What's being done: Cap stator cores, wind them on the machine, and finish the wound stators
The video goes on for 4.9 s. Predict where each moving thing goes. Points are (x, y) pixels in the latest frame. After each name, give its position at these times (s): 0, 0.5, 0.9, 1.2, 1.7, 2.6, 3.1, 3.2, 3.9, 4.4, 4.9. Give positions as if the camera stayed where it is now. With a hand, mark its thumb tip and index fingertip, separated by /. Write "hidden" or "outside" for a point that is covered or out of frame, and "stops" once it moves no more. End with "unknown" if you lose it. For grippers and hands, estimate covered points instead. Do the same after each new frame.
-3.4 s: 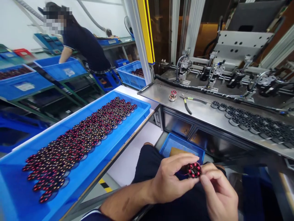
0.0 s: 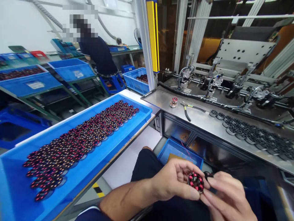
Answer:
red-wound stator: (196, 182) (199, 183) (200, 180) (203, 183) (203, 183) (207, 189) (202, 188) (202, 189) (198, 192) (199, 183) (205, 174)
left hand: (203, 214)/(205, 179) (208, 209)/(204, 175) (191, 181)/(202, 177) (188, 202)/(194, 183) (200, 198)/(198, 179) (199, 188)/(202, 181) (206, 212)/(197, 174) (204, 208)/(201, 176) (189, 199)/(200, 180) (193, 203)/(193, 167) (201, 193)/(201, 170)
right hand: (203, 195)/(203, 196) (210, 190)/(206, 192) (212, 187)/(208, 189) (216, 186)/(212, 192) (219, 197)/(214, 196) (216, 202)/(216, 197) (213, 187)/(209, 195) (211, 184)/(207, 195) (210, 197)/(205, 195) (221, 190)/(217, 194) (226, 187)/(223, 193)

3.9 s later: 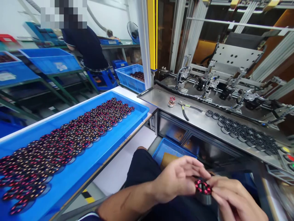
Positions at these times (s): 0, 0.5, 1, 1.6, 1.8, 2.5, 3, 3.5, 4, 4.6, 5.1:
red-wound stator: (204, 190) (204, 181) (209, 172) (207, 173) (207, 172) (202, 164) (214, 187) (210, 181) (207, 181) (208, 188) (193, 184)
left hand: (197, 198)/(204, 178) (201, 201)/(198, 166) (208, 191)/(205, 168) (208, 191)/(208, 171) (212, 192)/(205, 162) (207, 183)/(194, 163) (213, 220)/(209, 184) (219, 203)/(216, 172) (213, 202)/(213, 174) (206, 194)/(219, 188) (193, 192)/(205, 182)
right hand: (214, 194)/(210, 192) (224, 186)/(221, 190) (231, 184)/(227, 189) (227, 181)/(224, 187) (225, 176)/(222, 182) (217, 177)/(202, 182) (223, 192)/(201, 177) (213, 191)/(221, 181) (221, 185)/(222, 197) (216, 184)/(217, 197) (205, 192)/(201, 194)

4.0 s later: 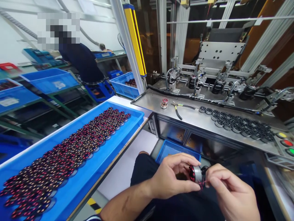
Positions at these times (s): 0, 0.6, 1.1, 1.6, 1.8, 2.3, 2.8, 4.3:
red-wound stator: (196, 174) (197, 181) (181, 179) (150, 151) (146, 150) (155, 150) (174, 157) (173, 162)
green and black cutting pliers: (178, 108) (178, 108) (178, 108) (178, 108) (179, 107) (194, 121) (191, 183) (191, 180)
left hand: (202, 194)/(200, 167) (195, 187)/(205, 179) (181, 186)/(190, 176) (151, 152)/(155, 144) (147, 150)/(151, 145) (160, 154)/(161, 144) (180, 164)/(179, 150) (175, 169)/(177, 160)
right hand: (210, 177)/(211, 188) (204, 176)/(208, 189) (192, 185)/(189, 187) (173, 112)/(179, 101) (176, 112)/(180, 105) (194, 129)/(185, 123) (186, 198)/(186, 172) (193, 191)/(187, 172)

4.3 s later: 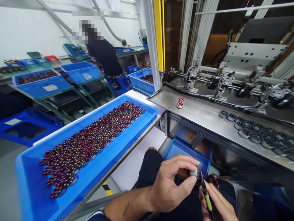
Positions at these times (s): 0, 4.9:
left hand: (194, 181)/(199, 172) (98, 154)/(101, 149)

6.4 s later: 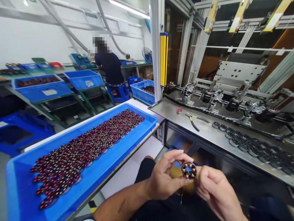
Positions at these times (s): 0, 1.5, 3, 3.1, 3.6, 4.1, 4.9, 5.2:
copper-wound stator: (189, 171) (195, 174) (195, 185) (195, 187) (193, 181) (195, 186) (196, 186) (198, 192)
left hand: (191, 184)/(182, 152) (199, 188)/(196, 164) (199, 191)/(201, 175) (200, 192)/(202, 175) (200, 193)/(199, 171) (200, 196)/(205, 176) (202, 200)/(206, 179) (204, 212)/(206, 188)
right hand: (204, 180)/(208, 195) (198, 190)/(203, 208) (202, 185)/(205, 182) (204, 180)/(205, 185) (206, 187)/(205, 193) (210, 192)/(209, 195) (208, 197)/(210, 187) (204, 207)/(203, 195)

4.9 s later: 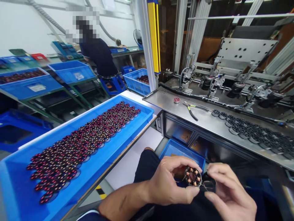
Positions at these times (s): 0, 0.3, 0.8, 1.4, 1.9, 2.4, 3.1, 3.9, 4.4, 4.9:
copper-wound stator: (193, 177) (195, 183) (198, 178) (199, 173) (199, 168) (203, 183) (207, 188) (203, 182) (208, 192) (207, 183)
left hand: (198, 193)/(203, 171) (200, 206)/(204, 180) (208, 202)/(204, 169) (196, 180)/(199, 175) (192, 178)/(202, 164) (198, 179)/(204, 181) (201, 186)/(205, 183) (211, 206)/(205, 170) (206, 215)/(208, 183) (206, 190)/(213, 187)
right hand: (205, 190)/(207, 180) (201, 201)/(199, 191) (210, 188)/(207, 185) (210, 176)/(207, 180) (211, 175)/(207, 178) (217, 187)/(213, 188) (220, 191)/(217, 192) (205, 176)/(203, 185) (217, 185)/(215, 189) (226, 199)/(228, 191)

